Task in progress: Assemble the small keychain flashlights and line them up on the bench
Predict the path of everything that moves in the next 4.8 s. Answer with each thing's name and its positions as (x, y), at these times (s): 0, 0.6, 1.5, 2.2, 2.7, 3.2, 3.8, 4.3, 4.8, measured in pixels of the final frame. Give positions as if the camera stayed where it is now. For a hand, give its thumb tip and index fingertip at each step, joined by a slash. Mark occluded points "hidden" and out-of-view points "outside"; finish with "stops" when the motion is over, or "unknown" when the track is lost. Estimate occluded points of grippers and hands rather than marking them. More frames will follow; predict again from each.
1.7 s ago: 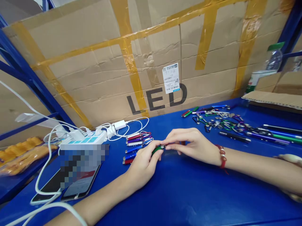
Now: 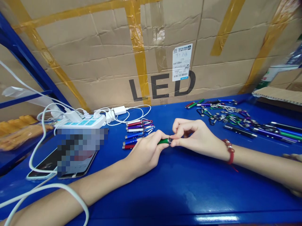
green keychain flashlight: (164, 141) (162, 139) (166, 143) (165, 137) (165, 142) (165, 144) (162, 147) (160, 140) (154, 134)
left hand: (166, 143)/(170, 144) (163, 139)/(165, 140) (171, 146)/(179, 141) (165, 137)/(171, 142) (168, 144)/(174, 145) (168, 145)/(170, 149) (167, 145)/(165, 152) (168, 139)/(168, 141) (162, 133)/(163, 133)
right hand: (167, 144)/(176, 145) (166, 142)/(172, 140) (169, 146)/(179, 143) (172, 139)/(169, 135) (175, 141)/(176, 146) (173, 143)/(173, 146) (164, 148)/(178, 148) (162, 139)/(167, 133) (168, 134)/(166, 132)

